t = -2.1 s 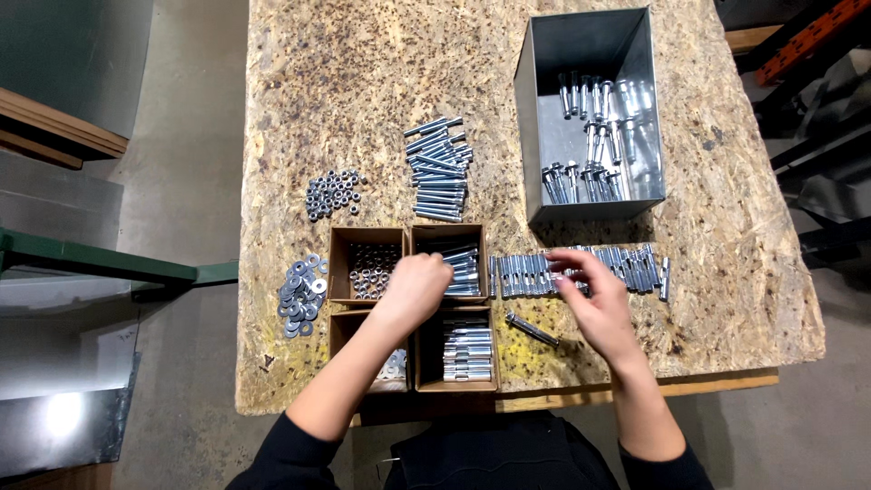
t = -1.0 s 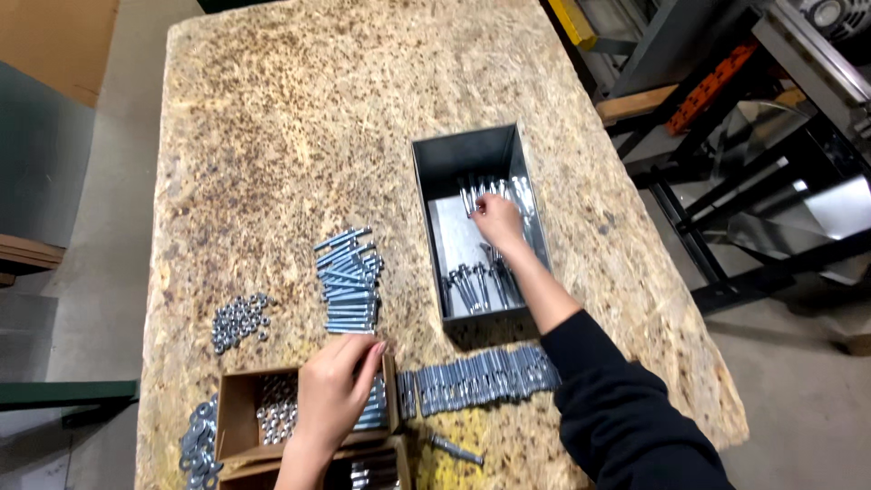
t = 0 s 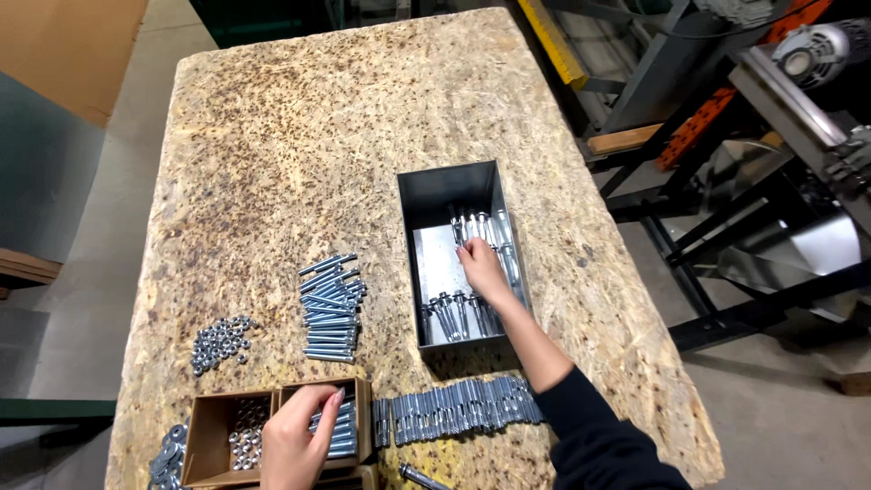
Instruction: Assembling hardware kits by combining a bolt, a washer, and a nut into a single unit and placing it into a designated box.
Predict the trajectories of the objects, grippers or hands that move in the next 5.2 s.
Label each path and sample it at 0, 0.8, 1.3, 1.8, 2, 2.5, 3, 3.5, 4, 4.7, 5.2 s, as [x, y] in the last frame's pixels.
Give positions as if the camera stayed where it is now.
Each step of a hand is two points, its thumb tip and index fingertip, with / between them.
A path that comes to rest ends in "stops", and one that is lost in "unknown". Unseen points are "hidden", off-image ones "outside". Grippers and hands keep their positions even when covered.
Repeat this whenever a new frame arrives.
steel anchor bolt: [460, 240] outside outside outside outside outside [242, 483] [308, 430] [310, 430] outside outside
flat steel washer: hidden outside outside outside outside outside [239, 476] [305, 422] [309, 422] [247, 488] outside
slotted steel sleeve: [460, 241] outside outside outside outside outside [247, 482] [313, 432] [315, 431] [278, 482] outside
left hand: [336, 398]/[340, 397] outside outside outside outside outside [227, 454]/outside [265, 434]/[274, 422] [280, 425]/[280, 419] outside/[244, 463] outside
right hand: [460, 249]/[467, 257] outside/[321, 483] outside outside outside outside [264, 481]/[248, 467] [320, 439]/[310, 424] [322, 437]/[311, 423] [291, 489]/[282, 470] outside

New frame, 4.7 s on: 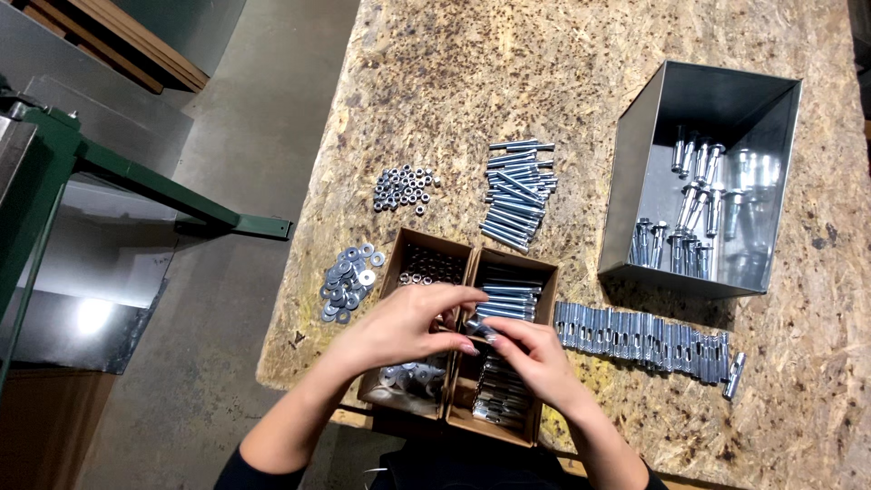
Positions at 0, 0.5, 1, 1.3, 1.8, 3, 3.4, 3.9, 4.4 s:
steel anchor bolt: [482, 328] [462, 344] [512, 352] [518, 387] [610, 360] [497, 290] [496, 289] hidden hidden
flat steel washer: [467, 323] [421, 339] hidden hidden hidden hidden hidden hidden hidden
slotted steel sleeve: [485, 329] [465, 345] [516, 355] [515, 385] hidden hidden hidden hidden hidden
left hand: [474, 354]/[486, 298] [422, 350]/[428, 334] [408, 366]/[407, 362] [496, 390]/[496, 379] [479, 395]/[482, 395] [452, 316]/[436, 324] [459, 301]/[439, 311] [512, 290]/[482, 293] [574, 250]/[568, 246]
right hand: [492, 340]/[482, 320] [472, 356]/[460, 340] [519, 365]/[507, 347] [512, 390]/[499, 350] [617, 377]/[609, 361] [505, 302]/[500, 298] [524, 313]/[512, 311] [647, 246]/[635, 241] [684, 172]/[686, 163]

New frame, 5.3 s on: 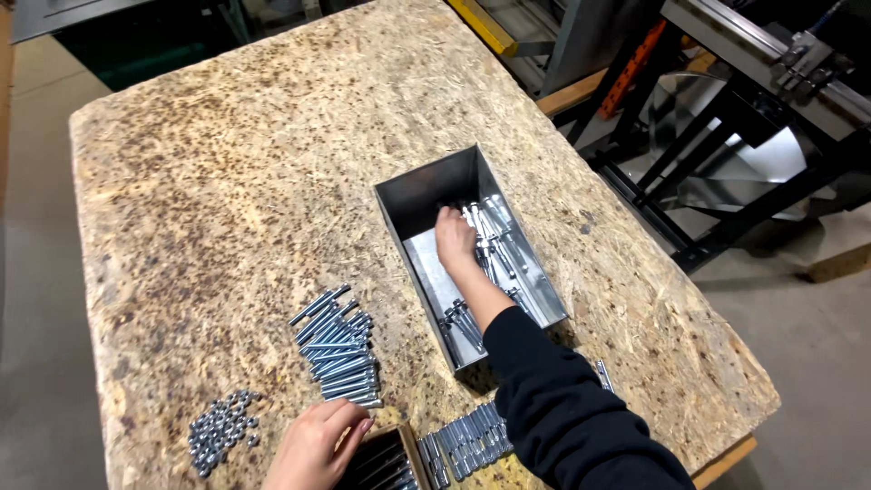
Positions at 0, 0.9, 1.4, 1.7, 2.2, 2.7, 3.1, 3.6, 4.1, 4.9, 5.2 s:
steel anchor bolt: hidden [446, 478] outside outside outside outside outside outside outside outside outside
flat steel washer: hidden [436, 463] outside outside outside outside outside outside outside outside outside
slotted steel sleeve: hidden [450, 483] outside outside outside outside outside outside outside outside outside
left hand: [367, 422]/[364, 423] outside outside outside outside outside outside outside outside outside outside
right hand: [450, 220]/[447, 217] [448, 488]/[425, 484] outside outside outside outside outside outside outside outside outside

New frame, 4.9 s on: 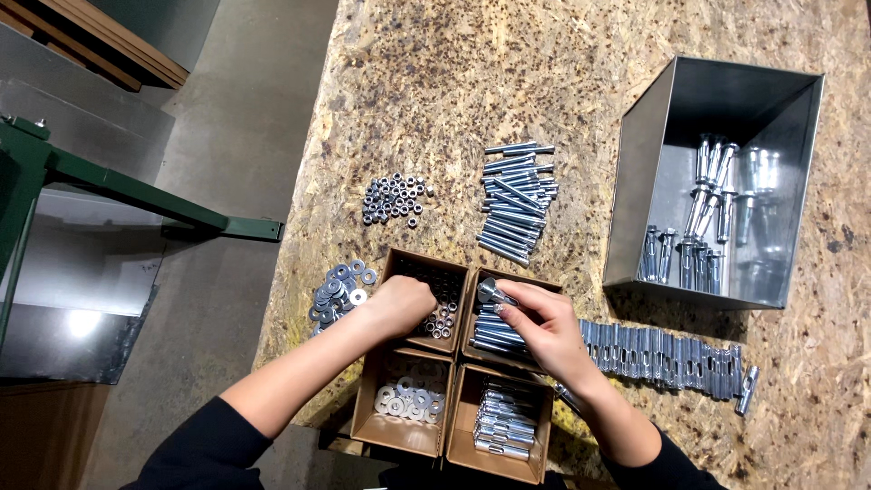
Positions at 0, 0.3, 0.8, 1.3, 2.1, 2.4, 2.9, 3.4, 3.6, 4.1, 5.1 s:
steel anchor bolt: [499, 297] [506, 295] [515, 292] [518, 291] [484, 316] [477, 345] [540, 377] [533, 413] [549, 421] [630, 390] [571, 351]
flat steel washer: [489, 290] [495, 288] [504, 287] [507, 285] [468, 310] [442, 347] hidden hidden hidden hidden hidden
slotted steel sleeve: [502, 298] [510, 297] [519, 295] [522, 293] [486, 317] [481, 346] [543, 380] [530, 413] [543, 419] hidden hidden
left hand: [414, 308]/[415, 312] [418, 309]/[420, 312] [416, 304]/[419, 304] [418, 304]/[420, 303] [477, 338]/[485, 293] [439, 368]/[448, 338] [407, 379]/[408, 378] [487, 427]/[487, 397] [515, 412]/[510, 410] [489, 428]/[482, 425] [463, 384]/[452, 391]
right hand: [503, 308]/[494, 290] [512, 307]/[503, 289] [521, 305]/[511, 287] [523, 304]/[516, 285] [490, 328]/[480, 309] [484, 358]/[469, 336] [543, 389]/[534, 363] [521, 428]/[509, 384] [535, 432]/[531, 396] [638, 405]/[627, 386] [580, 366]/[575, 346]

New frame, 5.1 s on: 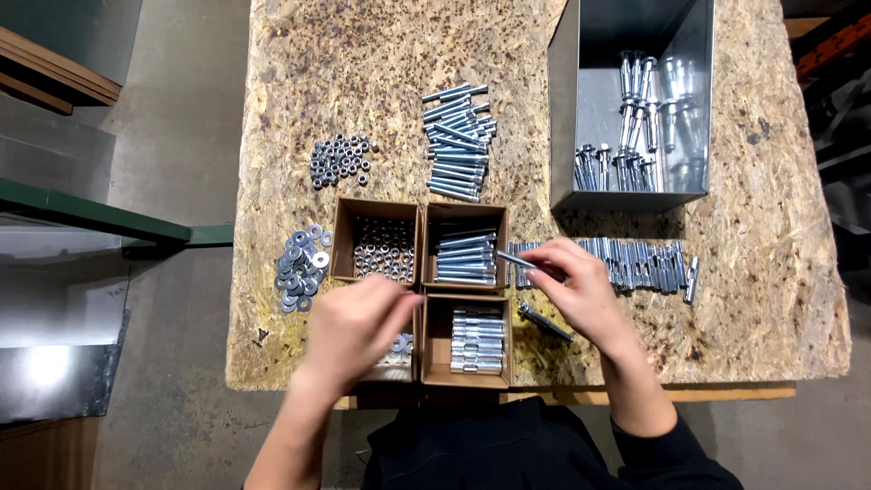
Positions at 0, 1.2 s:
left hand: [416, 300]/[408, 310] [412, 240]/[407, 241]
right hand: [528, 273]/[520, 256] [606, 150]/[601, 144]

